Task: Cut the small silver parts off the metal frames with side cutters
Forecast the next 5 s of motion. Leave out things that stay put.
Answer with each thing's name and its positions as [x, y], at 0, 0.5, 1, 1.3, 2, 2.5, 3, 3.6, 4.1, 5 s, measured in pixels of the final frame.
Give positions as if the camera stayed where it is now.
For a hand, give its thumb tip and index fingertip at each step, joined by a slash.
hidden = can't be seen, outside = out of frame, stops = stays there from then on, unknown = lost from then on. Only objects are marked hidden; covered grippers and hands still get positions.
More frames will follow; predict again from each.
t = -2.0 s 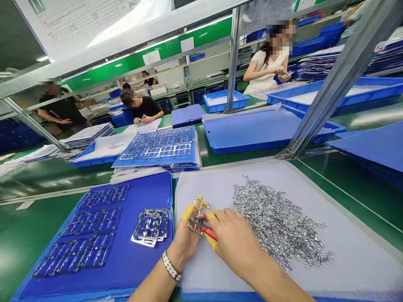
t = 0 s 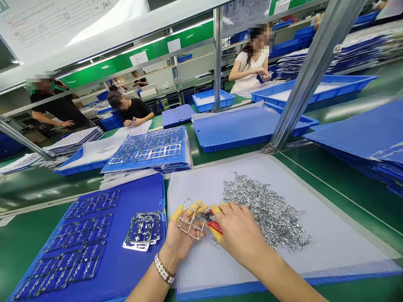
red-handled side cutters: [212, 222] [209, 221] [207, 219] [208, 220] [205, 231] [203, 231] [210, 210] [185, 253] [194, 222] [204, 216]
left hand: [185, 204]/[202, 203] [184, 205]/[200, 203] [183, 204]/[199, 204] [184, 205]/[197, 204] [179, 203]/[194, 198] [181, 203]/[195, 199] [198, 222]/[195, 199] [171, 199]/[186, 193] [173, 202]/[186, 193] [177, 203]/[195, 199]
right hand: [213, 221]/[212, 210] [215, 218]/[213, 214] [216, 216]/[212, 215] [211, 219]/[211, 214] [210, 230]/[207, 220] [211, 228]/[205, 220] [203, 212]/[202, 207] [193, 245]/[178, 234] [194, 224]/[195, 216] [203, 215]/[205, 206]

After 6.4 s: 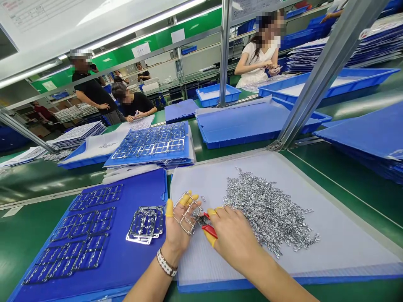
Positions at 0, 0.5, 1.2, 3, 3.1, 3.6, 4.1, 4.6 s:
red-handled side cutters: [207, 225] [201, 227] [201, 227] hidden [222, 224] [219, 226] [203, 226] [202, 227]
silver metal frame: [113, 193] [113, 193] [113, 193] [110, 195] [112, 195] [176, 203] [192, 211] [192, 212]
left hand: [171, 197]/[190, 192] [173, 199]/[189, 193] [174, 199]/[189, 193] [123, 198]/[122, 184] [126, 194]/[123, 182] [159, 189]/[181, 180] [183, 195]/[199, 191] [184, 195]/[199, 191]
right hand: [209, 225]/[210, 219] [204, 227]/[204, 220] [204, 227]/[202, 218] unknown

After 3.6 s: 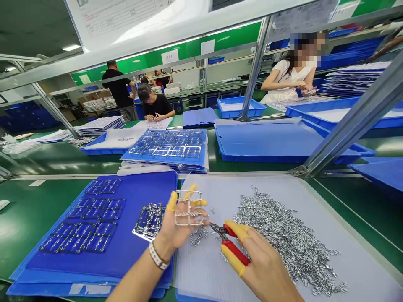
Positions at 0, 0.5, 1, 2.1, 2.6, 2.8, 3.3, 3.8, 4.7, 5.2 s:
red-handled side cutters: [230, 242] [212, 237] [210, 238] [215, 226] [214, 226] [214, 225] [214, 226] [226, 232] [226, 235] [219, 243]
silver metal frame: [190, 208] [204, 220] [204, 221] [208, 225] [208, 226] [208, 225] [208, 228] [210, 228] [210, 228] [208, 225]
left hand: [174, 190]/[195, 186] [194, 201]/[211, 200] [196, 202]/[210, 201] [199, 204]/[215, 210] [200, 205]/[215, 211] [200, 205]/[215, 212] [200, 206]/[216, 213] [199, 205]/[220, 215] [199, 205]/[219, 215] [197, 204]/[217, 211]
right hand: [228, 242]/[224, 222] [213, 236]/[210, 219] [212, 235]/[210, 222] [214, 223]/[215, 213] [216, 224]/[216, 214] [218, 223]/[216, 214] [225, 225]/[218, 218] [230, 233]/[228, 223] [235, 235]/[229, 225] [223, 243]/[221, 230]

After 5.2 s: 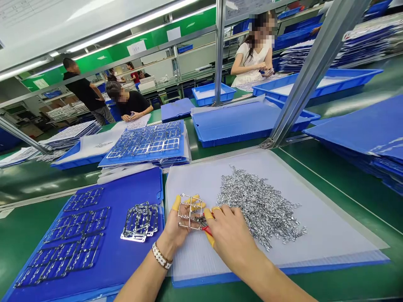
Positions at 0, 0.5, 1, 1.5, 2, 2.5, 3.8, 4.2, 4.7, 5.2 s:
red-handled side cutters: [205, 226] [213, 214] [188, 226] [192, 215] [192, 215] [193, 215] [205, 214] [203, 214] [199, 223] [196, 223]
silver metal frame: [190, 212] [191, 212] [188, 204] [182, 211] [183, 210] [185, 211] [186, 213] [185, 212] [184, 212] [183, 210]
left hand: [181, 194]/[200, 197] [186, 201]/[193, 192] [175, 196]/[187, 187] [169, 195]/[185, 189] [171, 196]/[186, 188] [173, 197]/[185, 188] [171, 196]/[192, 192] [170, 197]/[189, 192] [167, 195]/[187, 191] [165, 196]/[184, 190]
right hand: [209, 224]/[206, 213] [207, 216]/[205, 209] [196, 222]/[185, 214] [195, 216]/[192, 205] [194, 218]/[192, 206] [196, 216]/[194, 207] [206, 214]/[209, 211] [206, 214]/[207, 211] [203, 222]/[203, 216] [199, 223]/[198, 215]

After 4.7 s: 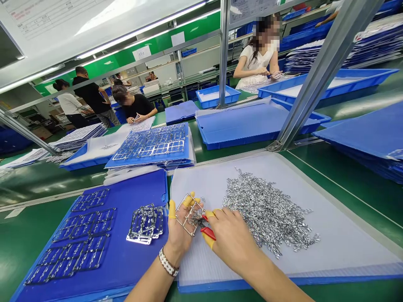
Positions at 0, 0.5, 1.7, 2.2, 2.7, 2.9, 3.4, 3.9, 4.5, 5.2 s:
red-handled side cutters: [205, 227] [202, 227] hidden hidden hidden [231, 231] [230, 227] [207, 214] [197, 217] [196, 218]
silver metal frame: [190, 215] [188, 213] [149, 217] hidden hidden hidden hidden hidden hidden hidden
silver metal frame: [105, 221] [105, 221] [105, 221] [105, 221] [126, 201] [118, 198] [188, 216] [186, 215] [187, 212] [189, 213]
left hand: [172, 198]/[193, 194] [171, 199]/[190, 193] [161, 227]/[155, 198] [113, 221]/[110, 208] [134, 202]/[126, 189] [126, 196]/[120, 181] [164, 189]/[181, 182] [165, 192]/[182, 185] [177, 194]/[188, 187] [179, 196]/[190, 190]

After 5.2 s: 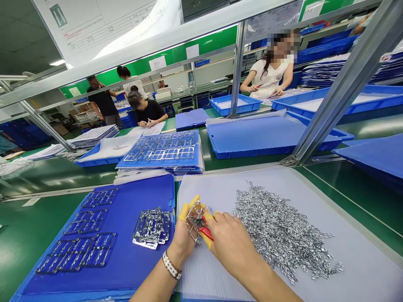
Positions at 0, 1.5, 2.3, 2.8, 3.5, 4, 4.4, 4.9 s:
red-handled side cutters: [204, 228] [219, 229] [213, 234] [208, 236] [210, 227] [206, 243] [205, 226] [206, 228]
silver metal frame: [196, 221] [199, 220] [197, 219] [196, 219] [203, 213] [194, 222] stops
left hand: [188, 203]/[199, 198] [184, 202]/[201, 201] [180, 201]/[197, 199] [179, 201]/[196, 199] [186, 207]/[188, 193] [185, 200]/[201, 198] stops
right hand: [210, 229]/[206, 216] [220, 228]/[221, 219] [216, 233]/[216, 225] [215, 237]/[212, 230] [210, 227]/[203, 218] [204, 246]/[198, 228] [204, 230]/[205, 219] [204, 231]/[205, 220]

